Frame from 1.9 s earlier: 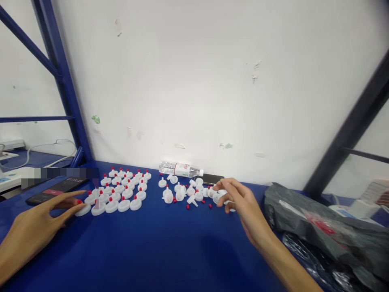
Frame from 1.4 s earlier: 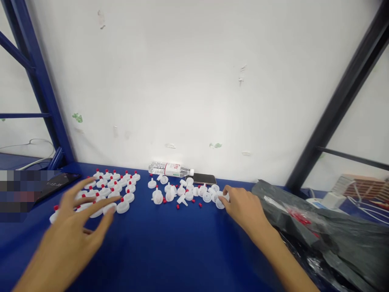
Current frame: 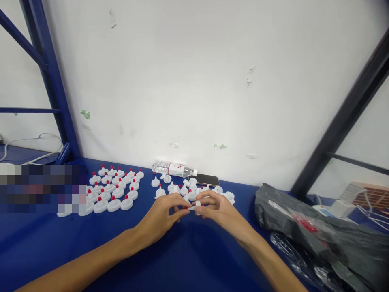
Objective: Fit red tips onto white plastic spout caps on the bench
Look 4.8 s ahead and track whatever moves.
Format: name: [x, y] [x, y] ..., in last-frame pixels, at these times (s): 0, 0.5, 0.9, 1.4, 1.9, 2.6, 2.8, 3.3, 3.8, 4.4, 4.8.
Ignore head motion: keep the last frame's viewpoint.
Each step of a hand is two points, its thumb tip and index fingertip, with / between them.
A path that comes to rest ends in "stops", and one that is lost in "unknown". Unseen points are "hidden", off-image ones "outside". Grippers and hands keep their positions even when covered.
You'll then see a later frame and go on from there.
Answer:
white spout cap: [197, 208] [190, 209] [183, 208] [117, 219] [122, 216] stops
small red tip: [187, 208] [187, 197] [185, 196] [121, 211] [121, 210] stops
left hand: [191, 210]/[195, 210] [190, 199]/[190, 197] [189, 199]/[191, 194] [119, 211]/[121, 211] [122, 207]/[122, 209] [147, 211]/[150, 204] [174, 218]/[189, 204] [182, 214]/[193, 211] [194, 216]/[195, 207] [195, 213]/[193, 195] [195, 211]/[197, 194]
right hand: [193, 207]/[196, 201] [192, 207]/[190, 200] [193, 201]/[190, 195] [202, 190]/[200, 192] [194, 209]/[183, 196] [206, 200]/[203, 199] [204, 204]/[203, 204] [202, 204]/[198, 204] [192, 200]/[189, 201] [192, 198]/[190, 199] [193, 197]/[189, 198]

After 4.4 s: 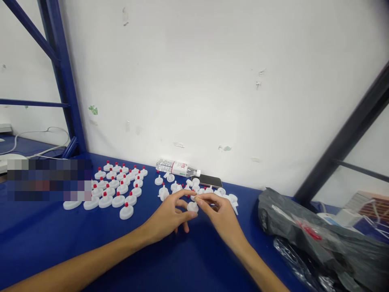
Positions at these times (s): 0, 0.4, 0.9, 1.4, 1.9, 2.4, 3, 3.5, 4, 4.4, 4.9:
white spout cap: [193, 208] [194, 207] [179, 213] [100, 216] [115, 211] stops
small red tip: [195, 197] [197, 197] [182, 198] [103, 205] [114, 204] stops
white spout cap: hidden hidden hidden hidden [212, 197] [189, 205] [185, 212] [170, 230] [169, 233] [161, 254] [154, 264]
small red tip: hidden hidden hidden hidden hidden hidden hidden [174, 212] [169, 223] [162, 241] [154, 248]
left hand: [199, 214]/[197, 195] [199, 212]/[200, 194] [182, 218]/[180, 199] [103, 216]/[103, 205] [113, 213]/[112, 199] unknown
right hand: [196, 198]/[194, 199] [198, 197]/[193, 198] [204, 190]/[197, 197] [203, 190]/[196, 200] [210, 196]/[206, 191] [203, 206]/[188, 196] [200, 204]/[198, 206] [182, 214]/[174, 212] [170, 226]/[163, 224] [161, 247]/[154, 244] [148, 273]/[150, 252]

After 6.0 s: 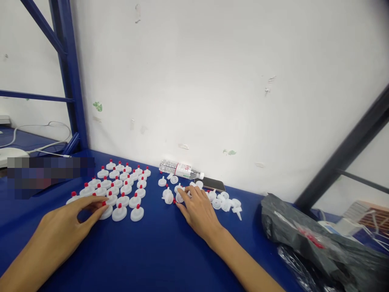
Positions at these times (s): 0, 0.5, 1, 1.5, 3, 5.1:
white spout cap: [181, 195] [178, 202] [154, 242] [156, 248] [153, 247] [96, 217]
small red tip: hidden hidden hidden hidden [152, 235] [94, 209]
white spout cap: hidden hidden [179, 198] [179, 198] [179, 198] [175, 214]
left hand: [103, 204]/[103, 203] [132, 239]/[132, 210] [152, 255]/[158, 232] [156, 249]/[161, 235] [146, 243]/[155, 230] [132, 236]/[130, 217]
right hand: [180, 204]/[177, 191] [178, 202]/[177, 198] [185, 202]/[180, 206] [193, 201]/[191, 201] [151, 239]/[144, 238] [171, 216]/[176, 199]

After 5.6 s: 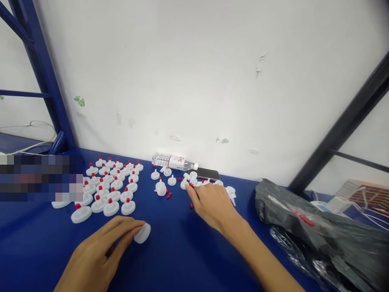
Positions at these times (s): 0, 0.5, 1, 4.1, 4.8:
white spout cap: [143, 234] [144, 240] [144, 241] [46, 215] [46, 215]
left hand: [138, 232]/[144, 227] [148, 242]/[151, 222] [142, 242]/[143, 205] [155, 251]/[158, 223] [157, 237]/[161, 225]
right hand: [187, 188]/[196, 204] [177, 196]/[183, 209] [138, 230]/[137, 247] [164, 215]/[167, 219] [175, 198]/[174, 200]

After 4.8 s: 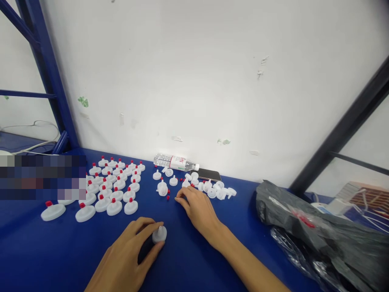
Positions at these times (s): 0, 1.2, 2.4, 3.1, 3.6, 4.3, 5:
white spout cap: [159, 234] [143, 243] hidden [110, 226] stops
small red tip: hidden [145, 233] hidden [110, 218] stops
white spout cap: [163, 190] [163, 190] [129, 224] [140, 248] [139, 247] [137, 249] [108, 233]
small red tip: hidden hidden hidden [166, 191] [151, 215] hidden hidden
left hand: [159, 236]/[164, 225] [143, 233]/[148, 233] [121, 240]/[120, 220] [146, 245]/[155, 239] [142, 248]/[150, 224] [143, 246]/[145, 216] unknown
right hand: [177, 198]/[176, 200] [148, 239]/[152, 217] [131, 220]/[133, 218] [168, 197]/[168, 196] [151, 217]/[148, 217] [132, 250]/[124, 252] [109, 276]/[118, 229]

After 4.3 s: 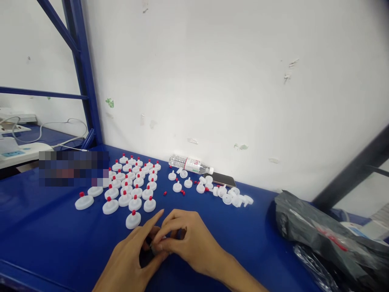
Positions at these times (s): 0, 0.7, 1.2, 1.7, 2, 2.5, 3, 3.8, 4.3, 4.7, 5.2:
white spout cap: [156, 246] [130, 227] [114, 215] stops
white spout cap: [177, 187] [177, 187] [177, 187] [172, 190] [170, 191] [163, 218] [164, 235] [166, 232] [166, 235] [166, 241] [129, 262]
small red tip: hidden hidden hidden hidden hidden hidden hidden [176, 196] [164, 230] [168, 229] hidden
right hand: [155, 246]/[149, 247] [137, 268]/[142, 224] [184, 196]/[179, 192] [173, 184]/[173, 185] [173, 187]/[171, 188] [170, 190]/[168, 195] [182, 192]/[183, 191] [177, 200]/[174, 196] [158, 235]/[163, 230] [157, 240]/[166, 210] [160, 249]/[163, 214]

